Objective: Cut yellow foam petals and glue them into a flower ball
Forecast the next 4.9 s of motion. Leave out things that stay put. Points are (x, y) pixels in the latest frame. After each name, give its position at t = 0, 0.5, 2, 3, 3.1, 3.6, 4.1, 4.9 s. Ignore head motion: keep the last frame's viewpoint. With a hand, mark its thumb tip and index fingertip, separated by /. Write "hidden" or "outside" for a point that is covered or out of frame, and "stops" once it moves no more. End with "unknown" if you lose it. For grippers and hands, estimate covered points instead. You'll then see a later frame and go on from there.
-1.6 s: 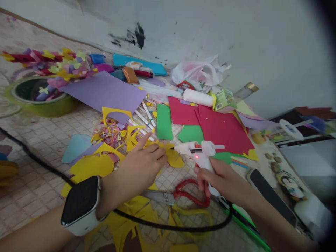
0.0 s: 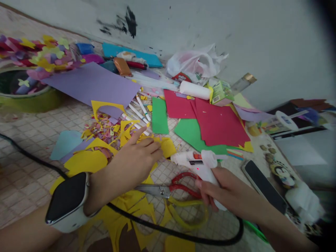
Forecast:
white hot glue gun: (202, 165) (209, 168) (203, 158) (201, 160) (198, 161) (198, 170) (197, 160) (236, 164)
left hand: (154, 157)/(159, 157) (154, 157)/(159, 157) (155, 158)/(160, 158) (154, 157)/(160, 158) (154, 157)/(159, 158) (154, 155)/(159, 158) (154, 155)/(161, 157) (160, 148)/(161, 151)
right hand: (196, 180)/(208, 203) (199, 179)/(210, 202) (196, 171)/(206, 194) (193, 179)/(202, 200) (192, 179)/(202, 200) (191, 183)/(203, 203) (189, 178)/(199, 199) (215, 165)/(211, 177)

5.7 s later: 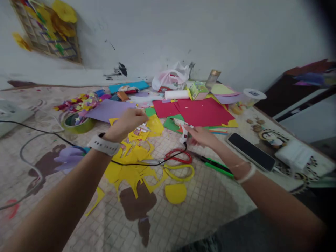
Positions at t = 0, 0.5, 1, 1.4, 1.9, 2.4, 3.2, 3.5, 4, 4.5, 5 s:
yellow foam petal: (155, 126) (142, 184) (156, 201) (164, 208) (169, 217) (173, 220) (169, 222) (168, 223) (168, 223) (171, 226) (170, 218)
yellow foam petal: (175, 193) (177, 199) (165, 218) (170, 220) (171, 216) (174, 218) (169, 220) (169, 221) (169, 220) (173, 224) (173, 215)
left hand: (148, 118)/(147, 124) (131, 181)/(130, 186) (147, 204)/(148, 210) (150, 214)/(154, 226) (156, 215)/(157, 224) (156, 220)/(158, 229) (166, 208)/(168, 208) (160, 208)/(162, 206) (161, 209)/(166, 217) (167, 209)/(167, 227) (171, 208)/(168, 218)
right hand: (183, 128)/(188, 138) (182, 194)/(180, 193) (171, 206)/(172, 210) (178, 210)/(182, 212) (180, 207)/(185, 213) (183, 208)/(188, 214) (179, 212)/(182, 213) (176, 214)/(176, 210) (177, 216)/(183, 223) (178, 212)/(184, 227) (181, 207)/(188, 223)

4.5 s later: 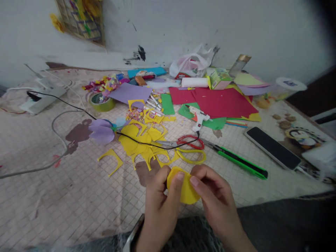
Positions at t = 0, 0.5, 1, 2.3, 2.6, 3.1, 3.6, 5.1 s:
yellow foam petal: (184, 186) (184, 181) (187, 182) (178, 185) (182, 184) (178, 183) (175, 181) hidden
yellow foam petal: (185, 188) (185, 182) (187, 183) (178, 186) (182, 185) (179, 183) (175, 181) hidden
left hand: (181, 174)/(179, 189) (185, 174)/(181, 182) (188, 180)/(188, 185) (177, 172)/(198, 177) (173, 179)/(179, 157) (176, 179)/(178, 165) (165, 171)/(166, 179) unknown
right hand: (191, 178)/(195, 191) (193, 177)/(198, 191) (194, 178)/(200, 192) (181, 193)/(180, 204) (190, 188)/(194, 205) (182, 191)/(186, 206) (183, 191)/(186, 198) (181, 159)/(183, 159)

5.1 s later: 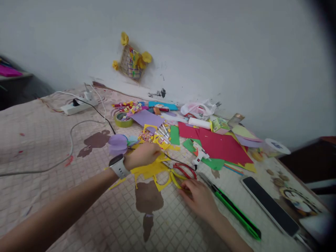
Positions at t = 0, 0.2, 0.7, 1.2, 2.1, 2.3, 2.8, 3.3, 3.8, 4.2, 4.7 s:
yellow foam petal: hidden hidden hidden (149, 179) (148, 183) (151, 196) (159, 197) (197, 190) (150, 193) (173, 205) (170, 208)
right hand: (180, 190)/(182, 191) (182, 192)/(183, 193) (189, 200)/(191, 203) (152, 165)/(151, 154) (151, 183)/(154, 190) (156, 195)/(158, 202) (165, 198)/(168, 206) (188, 193)/(188, 211) (155, 198)/(158, 214) (178, 204)/(183, 221) (177, 199)/(182, 211)

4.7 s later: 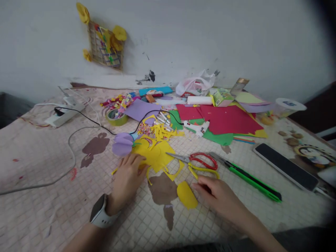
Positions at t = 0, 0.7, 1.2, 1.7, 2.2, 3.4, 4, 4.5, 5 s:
white hot glue gun: (197, 128) (197, 128) (197, 128) (197, 128) (197, 128) (197, 128) (195, 129) (189, 124) (200, 102)
yellow foam petal: hidden (163, 153) (200, 190) (187, 195) (187, 195) (199, 185) stops
left hand: (147, 167)/(147, 163) (149, 168)/(154, 158) (179, 202)/(186, 192) (173, 206)/(181, 201) (173, 206)/(182, 200) (182, 231)/(199, 211) (185, 227)/(195, 204) (174, 160)/(181, 154) (203, 110)/(194, 118)
right hand: (193, 185)/(200, 196) (176, 165)/(170, 162) (202, 183)/(201, 187) (191, 190)/(193, 196) (191, 191)/(193, 196) (206, 138)/(208, 142) (196, 125)/(201, 127) (190, 127)/(190, 123) (206, 110)/(196, 110)

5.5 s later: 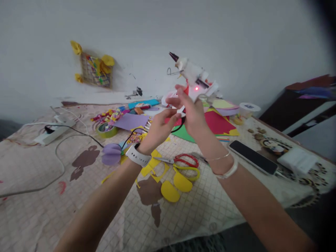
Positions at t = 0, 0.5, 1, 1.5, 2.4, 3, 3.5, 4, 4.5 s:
white hot glue gun: (195, 79) (181, 147) (185, 177) (187, 180) (187, 185) (183, 185) (184, 182) (180, 186) (188, 184)
left hand: (178, 114)/(181, 114) (175, 224)/(179, 197) (177, 226)/(176, 205) (180, 214)/(176, 200) (178, 214)/(175, 204) stops
right hand: (180, 89)/(176, 88) (183, 164)/(181, 158) (195, 178)/(187, 179) (195, 178)/(191, 180) (197, 177)/(194, 178) (194, 179)/(192, 179) (194, 179)/(192, 180) (192, 180)/(191, 180) (197, 178)/(196, 179)

